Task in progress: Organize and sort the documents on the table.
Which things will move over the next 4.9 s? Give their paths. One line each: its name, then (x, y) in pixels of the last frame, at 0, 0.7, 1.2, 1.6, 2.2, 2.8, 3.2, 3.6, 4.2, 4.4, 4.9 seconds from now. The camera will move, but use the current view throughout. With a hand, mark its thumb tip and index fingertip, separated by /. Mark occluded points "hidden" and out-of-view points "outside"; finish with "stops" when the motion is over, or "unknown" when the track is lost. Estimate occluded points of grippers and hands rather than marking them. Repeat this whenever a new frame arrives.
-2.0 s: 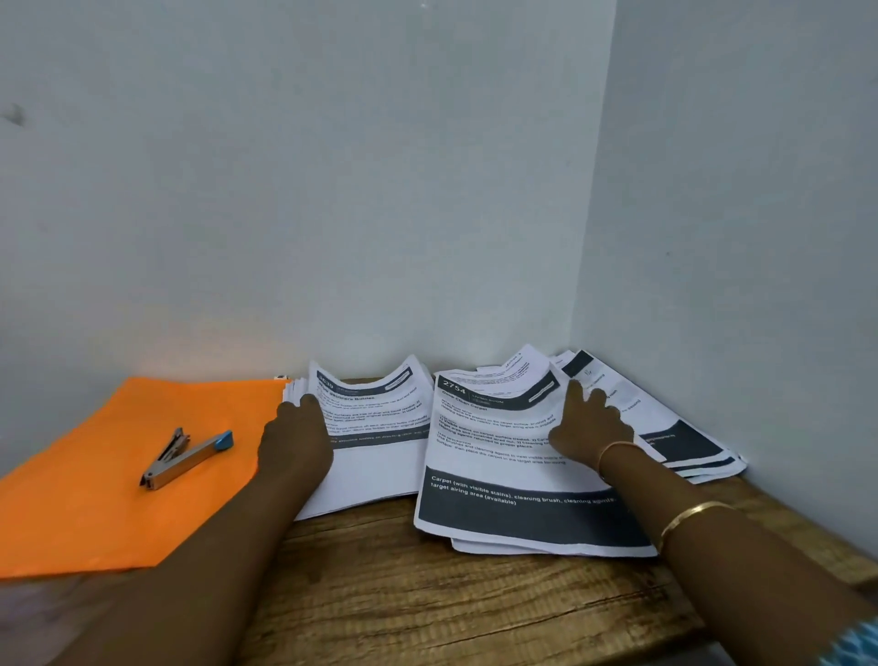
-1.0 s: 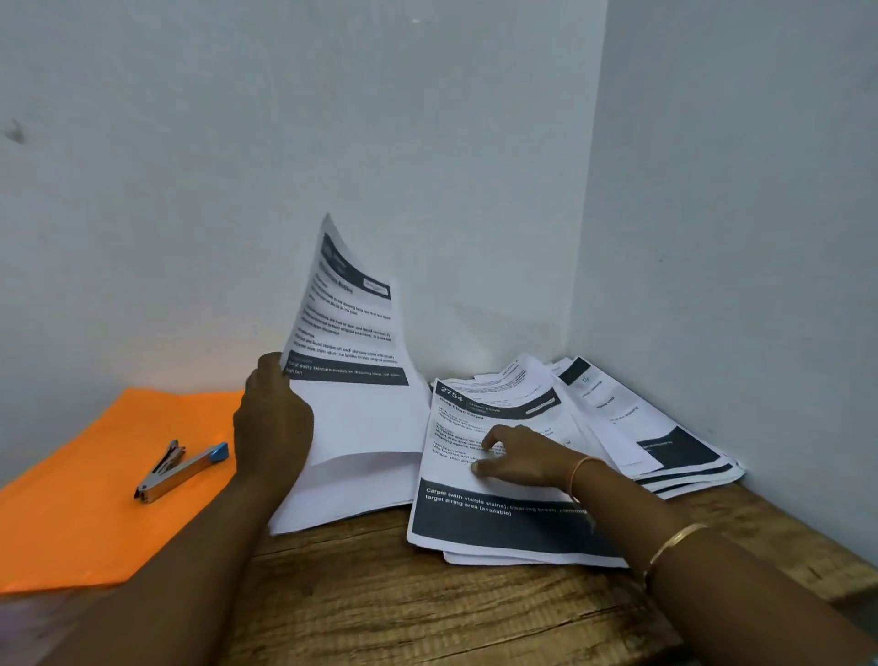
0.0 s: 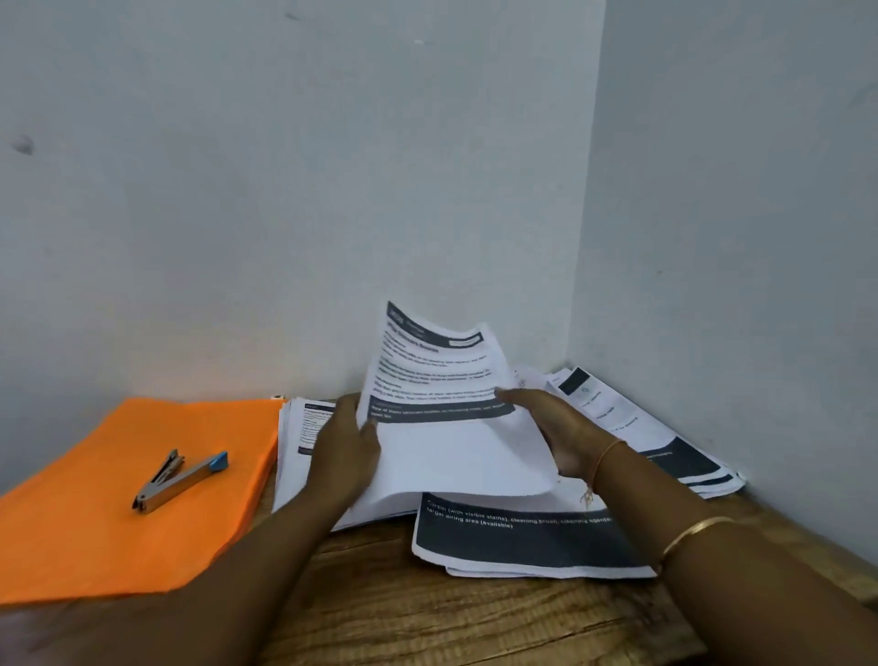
printed sheet 3639: (446, 412) (517, 474) (491, 489) (491, 489) (491, 489) (491, 489) (491, 489) hidden hidden hidden hidden
printed sheet titled Preparing Makeup: (305, 446) (305, 446) (355, 464) (350, 444) (342, 360) (367, 366) (492, 457) (537, 483) (518, 489) stops
printed sheet 3782: hidden hidden hidden hidden (348, 486) (348, 486) (348, 486) (348, 486) (354, 479) (344, 466) (342, 395)
left hand: (372, 407)/(365, 389) (351, 462)/(317, 442) (311, 460)/(279, 443) (275, 431)/(273, 434) (243, 395)/(241, 383) (268, 396)/(268, 388) (383, 422)/(380, 429) (347, 458)/(320, 443) (301, 460)/(284, 455) (275, 439)/(274, 447) (265, 408)/(261, 394)
right hand: (489, 394)/(482, 404) (562, 466)/(586, 442) (517, 459)/(552, 394) (484, 463)/(490, 428) (434, 386)/(437, 398) (435, 371)/(426, 387) (555, 437)/(549, 431) (592, 464)/(602, 446) (495, 454)/(502, 425) (462, 454)/(471, 426) (428, 419)/(436, 420)

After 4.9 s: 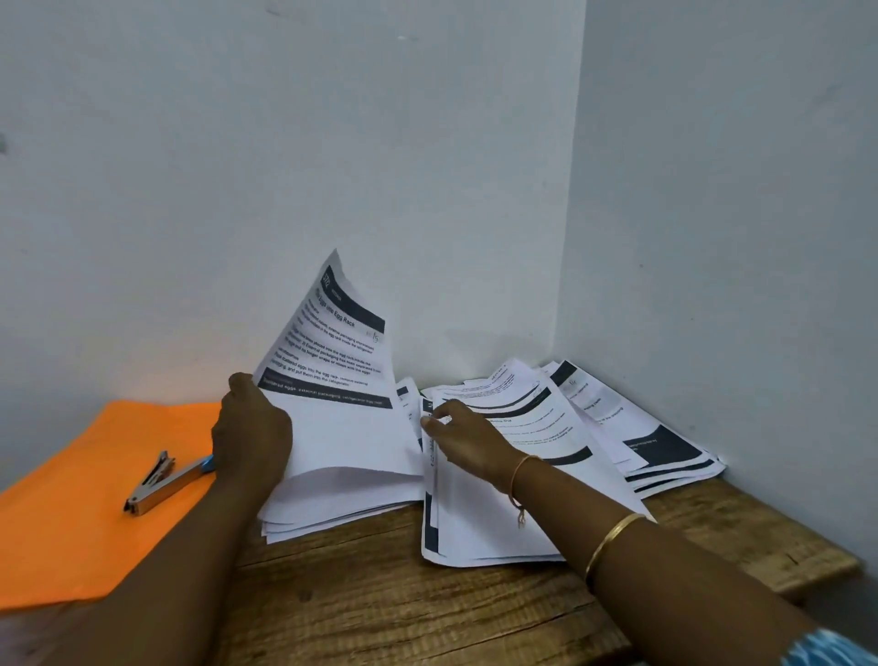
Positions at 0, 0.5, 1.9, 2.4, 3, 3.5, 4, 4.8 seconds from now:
printed sheet titled Preparing Makeup: (514, 474) (514, 474) (514, 474) (528, 493) (541, 492) (544, 488) (544, 484) (513, 469)
printed sheet 3782: (340, 384) (325, 336) (695, 389) (641, 417) (616, 418) (639, 408) (623, 414) (632, 418)
stack of printed papers: (514, 478) (514, 478) (514, 478) (523, 494) (535, 493) (538, 489) (538, 486) (516, 470)
left hand: (257, 407)/(252, 393) (233, 392)/(230, 383) (626, 441)/(606, 430) (581, 430)/(574, 427) (551, 415)/(555, 396) (551, 424)/(559, 405) (540, 413)/(530, 392) (421, 435)/(395, 440)
right hand: (420, 414)/(428, 414) (421, 371)/(421, 391) (736, 386)/(717, 382) (668, 418)/(662, 419) (654, 414)/(674, 396) (577, 462)/(572, 437) (569, 471)/(564, 456) (535, 428)/(544, 407)

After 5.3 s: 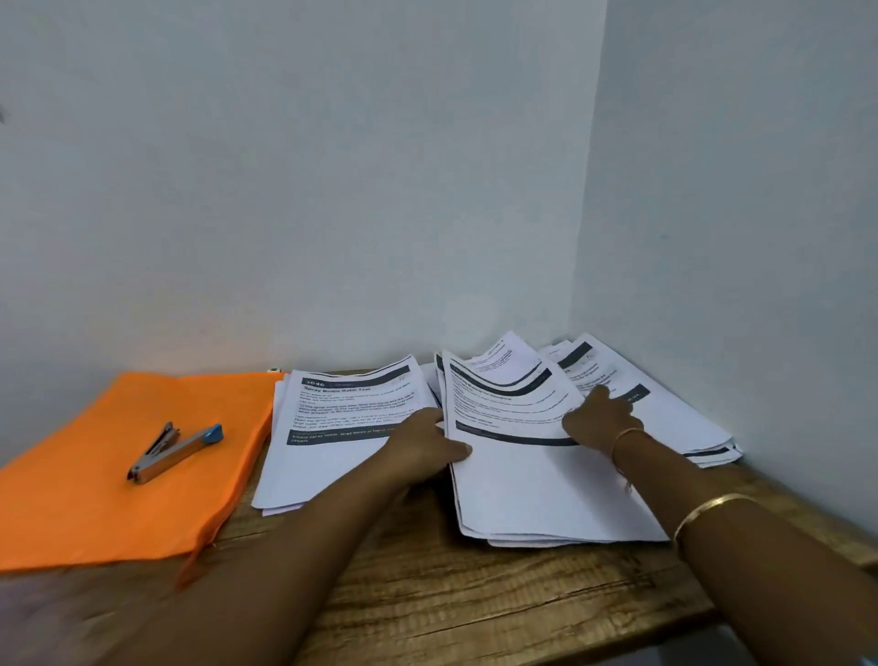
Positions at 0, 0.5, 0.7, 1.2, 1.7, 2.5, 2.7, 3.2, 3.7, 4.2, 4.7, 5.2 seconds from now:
printed sheet titled Preparing Makeup: (535, 453) (568, 470) (545, 480) stops
printed sheet 3846: (346, 433) (346, 433) (346, 433) (346, 433) (321, 417) (420, 377) (463, 362) (460, 348) (479, 350) (473, 374) (515, 406) (525, 427)
Kitchen sandwich sheet: hidden hidden hidden hidden hidden (332, 438) (332, 438) (326, 412) (257, 353) (270, 329) (396, 372) (415, 403)
stack of printed papers: (535, 450) (561, 463) (546, 474) stops
left hand: (468, 447)/(467, 426) (443, 420)/(429, 429) (363, 421)/(353, 413) (307, 433)/(273, 425) (251, 404)/(240, 410) (298, 409)/(285, 402) (303, 431)/(271, 415) (268, 422)/(261, 421) (206, 395)/(192, 390) (227, 405)/(223, 407) (323, 392)/(324, 395) (359, 419)/(343, 406)
right hand: (571, 420)/(598, 397) (605, 419)/(619, 393) (538, 391)/(536, 358) (369, 470)/(402, 424) (342, 467)/(365, 432) (486, 378)/(482, 373) (517, 366)/(514, 364) (519, 340)/(516, 342) (540, 339)/(538, 339) (531, 365)/(523, 371) (501, 387)/(493, 388) (476, 364)/(465, 377)

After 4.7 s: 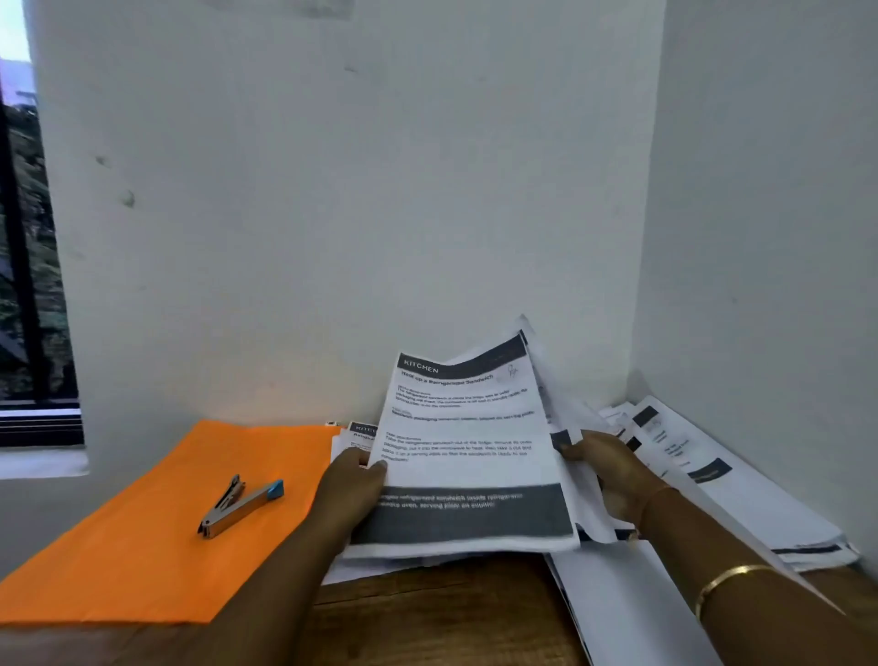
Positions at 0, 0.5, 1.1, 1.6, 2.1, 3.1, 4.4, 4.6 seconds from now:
printed sheet 3846: (579, 481) (593, 508) hidden hidden hidden hidden hidden hidden
Kitchen sandwich sheet: (464, 450) (484, 487) (549, 495) (546, 497) (557, 478) (517, 539) hidden hidden
Kitchen range hood sheet: (350, 442) (350, 442) (350, 442) (395, 493) (373, 458) (461, 441) (513, 461) (530, 480)
Dressing Table powder compact sheet: hidden hidden hidden hidden hidden (338, 477) (338, 477) (390, 482)
left hand: (381, 455)/(382, 458) (415, 486)/(399, 469) (365, 499)/(320, 476) (344, 497)/(314, 492) (289, 454)/(290, 461) (422, 476)/(416, 445) (333, 492)/(311, 477) (317, 481)/(310, 480)
right hand: (562, 457)/(553, 457) (536, 433)/(524, 445) (621, 488)/(622, 486) (605, 473)/(603, 469) (620, 452)/(620, 460) (555, 418)/(542, 435) (578, 439)/(574, 444) (592, 452)/(590, 458)

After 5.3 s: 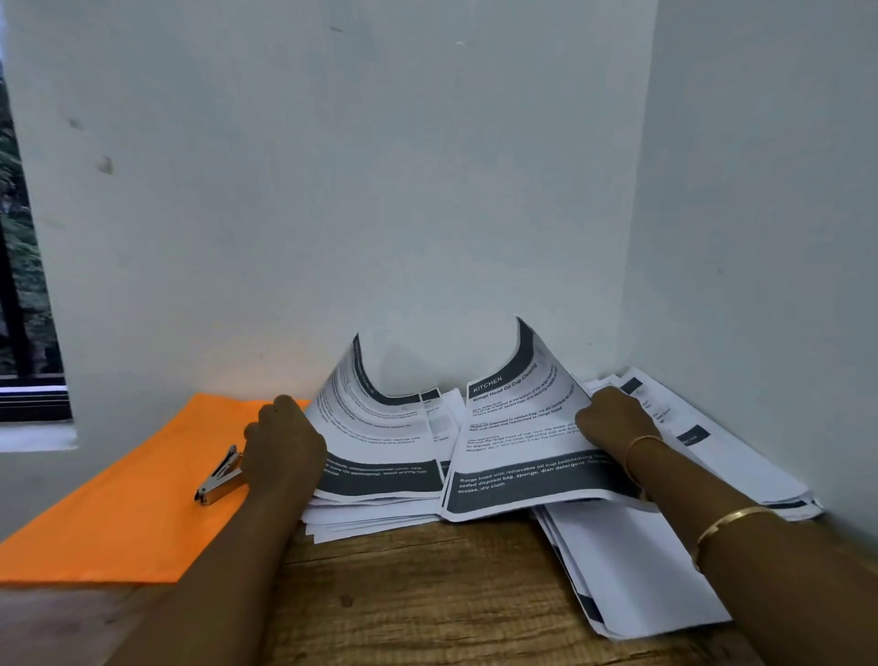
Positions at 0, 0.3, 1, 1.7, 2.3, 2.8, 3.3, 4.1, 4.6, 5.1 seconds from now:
Dressing Table powder compact sheet: (373, 433) (356, 391) (469, 392) (460, 333) (498, 343) (539, 390) (518, 412) (522, 492) hidden hidden
Dressing Table metal tools sheet: hidden (334, 440) (334, 440) (334, 440) (334, 440) (364, 419) (369, 358) (475, 368) (539, 363) (671, 303)
left hand: (291, 428)/(288, 421) (274, 420)/(263, 408) (374, 421)/(379, 418) (402, 418)/(387, 366) (325, 450)/(309, 429) (286, 428)/(281, 421) (273, 410)/(275, 408) (420, 419)/(400, 388) (468, 428)/(463, 404) (572, 415)/(568, 386)
right hand: (592, 414)/(593, 418) (589, 410)/(588, 415) (534, 378)/(519, 401) (528, 343)/(530, 322) (569, 364)/(558, 368) (602, 396)/(593, 402) (572, 407)/(569, 415) (537, 393)/(534, 373) (611, 400)/(594, 384) (786, 306)/(776, 303)

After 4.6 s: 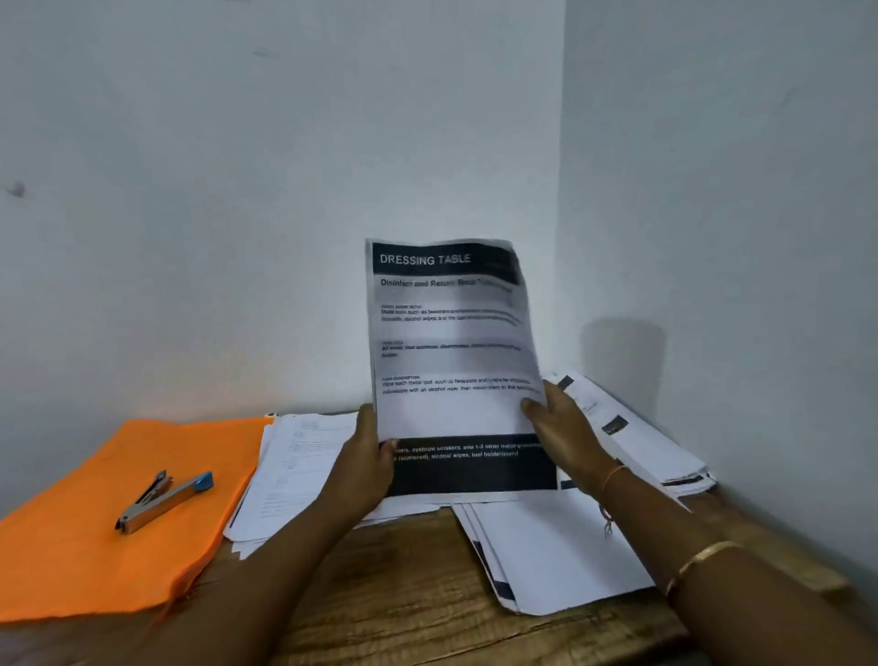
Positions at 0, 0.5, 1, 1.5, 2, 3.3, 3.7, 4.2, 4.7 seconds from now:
printed sheet titled Preparing Makeup: (562, 536) (562, 536) (562, 536) (530, 514) (512, 515) (532, 525) (531, 528) (523, 517) (531, 520)
Dressing Table metal tools sheet: (456, 368) (572, 306) (672, 356) (656, 373) (576, 418) (594, 424) (606, 431) stops
stack of printed papers: (560, 536) (560, 536) (560, 536) (524, 501) (511, 504) (525, 513) (524, 516) (519, 508) (528, 511)
left hand: (395, 434)/(391, 412) (494, 414)/(492, 388) (561, 438)/(606, 409) (539, 429)/(553, 430) (521, 404)/(528, 417) (538, 460)/(567, 441) (536, 461)/(569, 440) (443, 434)/(445, 421) (441, 470)/(424, 447)
right hand: (526, 397)/(511, 384) (663, 304)/(654, 302) (721, 302)/(711, 303) (695, 318)/(694, 329) (621, 397)/(618, 401) (577, 478)/(575, 445) (612, 512)/(586, 452) (587, 428)/(585, 427) (571, 457)/(578, 449)

